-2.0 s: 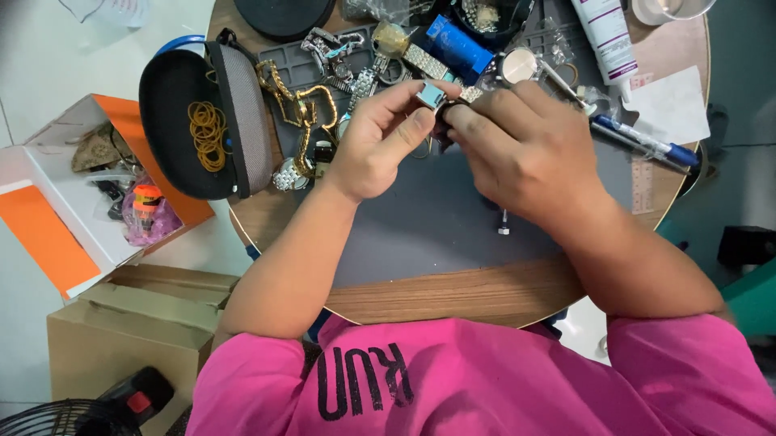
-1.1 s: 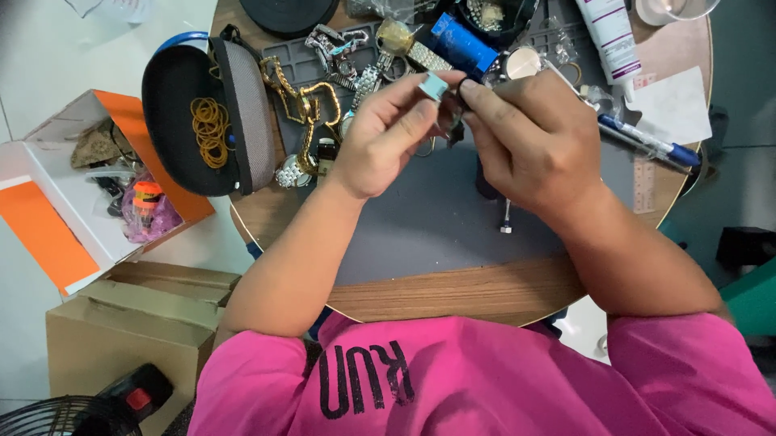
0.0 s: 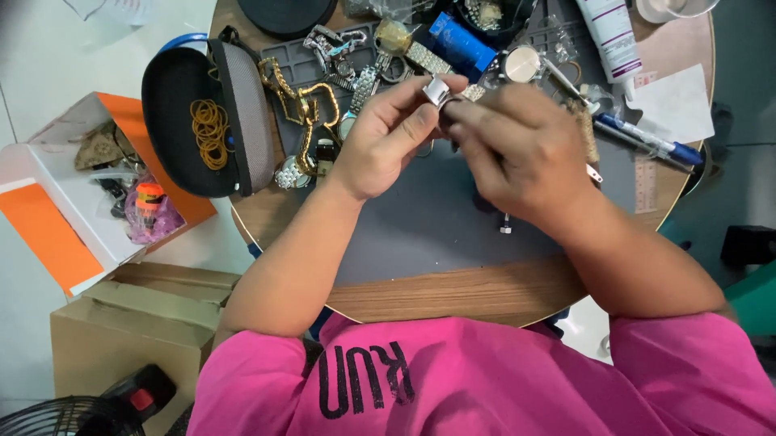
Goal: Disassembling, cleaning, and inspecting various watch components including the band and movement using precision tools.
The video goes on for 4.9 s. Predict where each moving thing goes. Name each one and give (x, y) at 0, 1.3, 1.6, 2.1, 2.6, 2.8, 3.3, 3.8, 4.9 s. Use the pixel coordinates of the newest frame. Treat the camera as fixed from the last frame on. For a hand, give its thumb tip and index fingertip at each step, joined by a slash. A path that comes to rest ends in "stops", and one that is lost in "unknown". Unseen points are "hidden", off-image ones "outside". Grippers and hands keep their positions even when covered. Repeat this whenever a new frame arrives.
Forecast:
silver watch case: (446, 105) (448, 146) (441, 154) (444, 160) (448, 158) (448, 159) (453, 155) (439, 122) (432, 120)
dark polishing cloth: (483, 197) (486, 158) (480, 170) (477, 173) (479, 180) (479, 180) (480, 166) (452, 158) (484, 136)
left hand: (434, 113)/(458, 84) (438, 131)/(473, 135) (438, 134)/(460, 154) (445, 138)/(461, 168) (452, 145)/(460, 160) (452, 145)/(457, 163) (448, 145)/(465, 148) (425, 134)/(447, 105) (414, 122)/(442, 99)
right hand: (461, 128)/(448, 108) (490, 108)/(474, 87) (507, 146)/(454, 122) (489, 146)/(454, 118) (474, 156)/(476, 138) (472, 152)/(476, 136) (489, 121)/(497, 115) (477, 111)/(458, 96) (529, 118)/(498, 40)

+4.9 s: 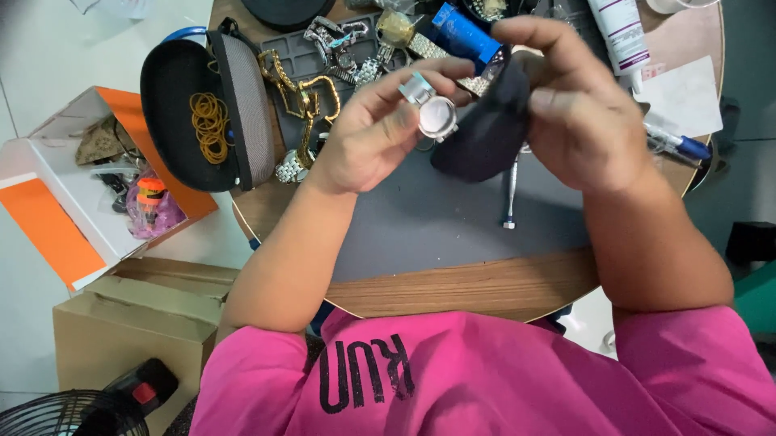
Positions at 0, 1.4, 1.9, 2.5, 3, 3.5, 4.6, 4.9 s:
silver watch case: (434, 114) (443, 123) (441, 112) (440, 114) (450, 120) (451, 126) (447, 127) (442, 125)
dark polishing cloth: (487, 131) (494, 161) (478, 177) (476, 163) (481, 183) (467, 177) (472, 173) (477, 174)
left hand: (416, 116)/(445, 92) (425, 131)/(450, 100) (441, 133)/(458, 104) (444, 140)/(460, 108) (456, 146)/(473, 116) (460, 154)/(472, 118) (456, 159)/(463, 125) (453, 154)/(459, 119)
right hand: (533, 112)/(502, 32) (513, 135)/(498, 138) (463, 150)/(456, 133) (479, 129)/(489, 154) (467, 135)/(459, 148) (470, 142)/(465, 154) (473, 149)/(461, 82) (478, 134)/(457, 93)

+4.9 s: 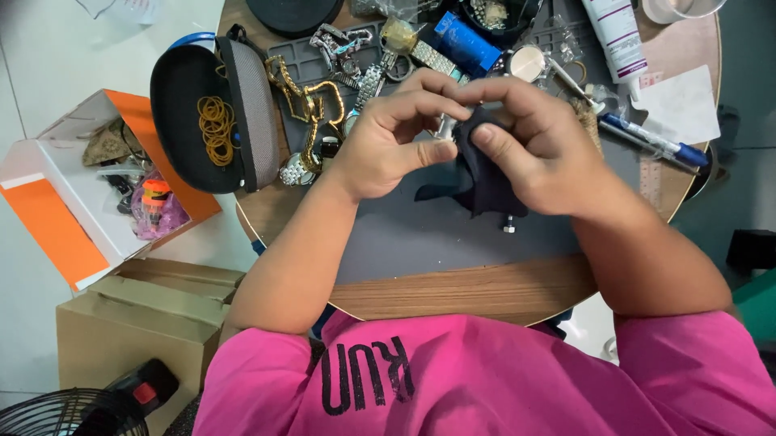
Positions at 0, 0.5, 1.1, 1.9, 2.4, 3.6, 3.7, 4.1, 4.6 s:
silver watch case: (446, 128) (453, 128) (432, 105) (444, 107) (408, 88) (472, 135) (474, 128) (476, 124) (472, 130)
dark polishing cloth: (480, 177) (479, 171) (579, 173) (540, 203) stops
left hand: (457, 157)/(463, 123) (461, 153)/(467, 122) (438, 131)/(443, 97) (442, 98)/(440, 99) (375, 62)/(394, 66) (301, 198)/(318, 166) (404, 337)/(401, 342) outside/(453, 435) (456, 434)/(495, 434)
right hand: (482, 138)/(462, 97) (488, 137)/(463, 91) (603, 126)/(573, 102) (497, 229)/(477, 189) (609, 323)/(599, 317) (494, 146)/(482, 132) (493, 140)/(485, 126) (469, 135)/(459, 88) unknown

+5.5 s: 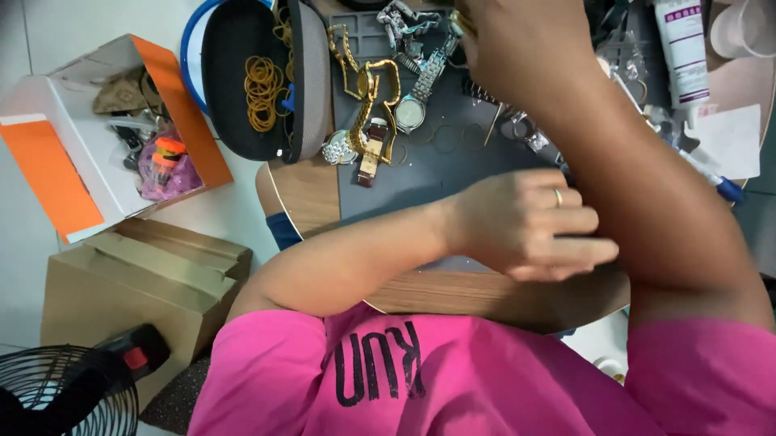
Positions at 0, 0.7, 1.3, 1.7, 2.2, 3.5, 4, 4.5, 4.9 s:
watch case wrapped in yellow rubber bands: (461, 23) (578, 91) (585, 102) (573, 101) (566, 100) (564, 83) (571, 79) (574, 97) (570, 91)
left hand: (585, 254)/(607, 242) (563, 114)/(581, 70) (561, 130)/(596, 78) (551, 119)/(600, 65) (550, 117)/(592, 73) (543, 100)/(580, 55) (543, 109)/(590, 42) (546, 119)/(599, 64) (543, 116)/(594, 57)
right hand: (474, 31)/(476, 8) (579, 116)/(577, 86) (584, 121)/(606, 105) (582, 110)/(592, 91) (564, 122)/(574, 104) (566, 101)/(578, 88) (564, 109)/(587, 87) (571, 121)/(589, 108) (572, 113)/(584, 106)

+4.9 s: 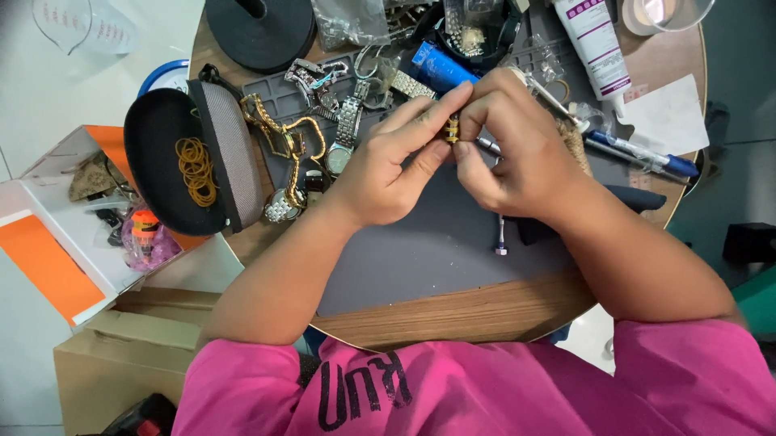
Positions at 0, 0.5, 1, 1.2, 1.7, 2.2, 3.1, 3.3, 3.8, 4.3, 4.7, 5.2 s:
watch case wrapped in yellow rubber bands: (452, 128) (448, 137) (441, 123) (439, 128) (435, 120) (429, 113) (411, 106) (426, 118) (427, 117) (423, 111) (428, 115) (447, 142)
left hand: (444, 149)/(465, 94) (455, 155)/(452, 127) (441, 142)/(439, 117) (437, 143)/(438, 124) (438, 137)/(434, 117) (428, 127)/(423, 107) (409, 115)/(406, 94) (425, 131)/(420, 107) (433, 131)/(425, 111) (422, 124)/(418, 107) (427, 128)/(426, 110) (453, 161)/(450, 140)
right hand: (465, 144)/(469, 138) (474, 141)/(486, 138) (468, 152)/(487, 149) (469, 184)/(482, 194) (483, 150)/(471, 129) (463, 121)/(459, 113) (459, 120)/(470, 95) (446, 132)/(448, 113) (451, 113)/(457, 115) (467, 154)/(470, 148) (457, 153)/(473, 161) (470, 198)/(490, 209)

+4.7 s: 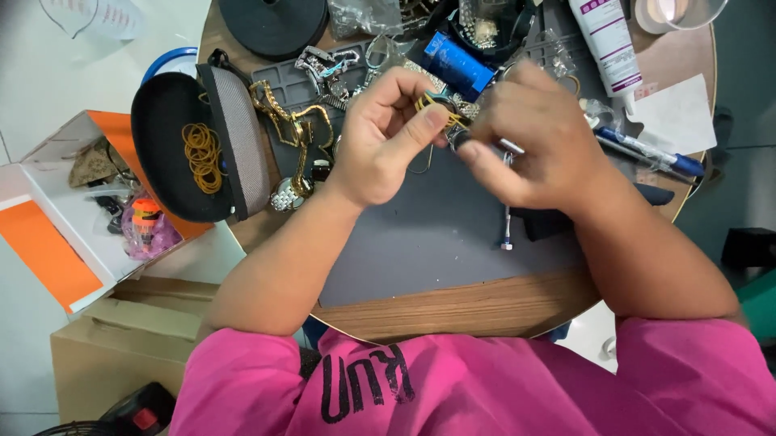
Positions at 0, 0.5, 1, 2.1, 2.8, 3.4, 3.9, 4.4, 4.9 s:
watch case wrapped in yellow rubber bands: (441, 108) (460, 136) (456, 137) (456, 146) (445, 139) (449, 142) (448, 153) (436, 149) (431, 141)
left hand: (440, 121)/(439, 103) (465, 155)/(462, 133) (467, 159)/(459, 142) (460, 164)/(458, 149) (445, 153)/(447, 138) (455, 168)/(454, 143) (447, 173)/(450, 154) (435, 157)/(441, 145) (430, 146)/(435, 138)
right hand: (468, 148)/(485, 155) (482, 192)/(501, 203) (477, 157)/(480, 162) (520, 93)/(512, 111) (472, 169)/(467, 167) (482, 149)/(468, 145) (537, 123)/(509, 117) (477, 188)/(518, 199) (453, 166)/(486, 183)

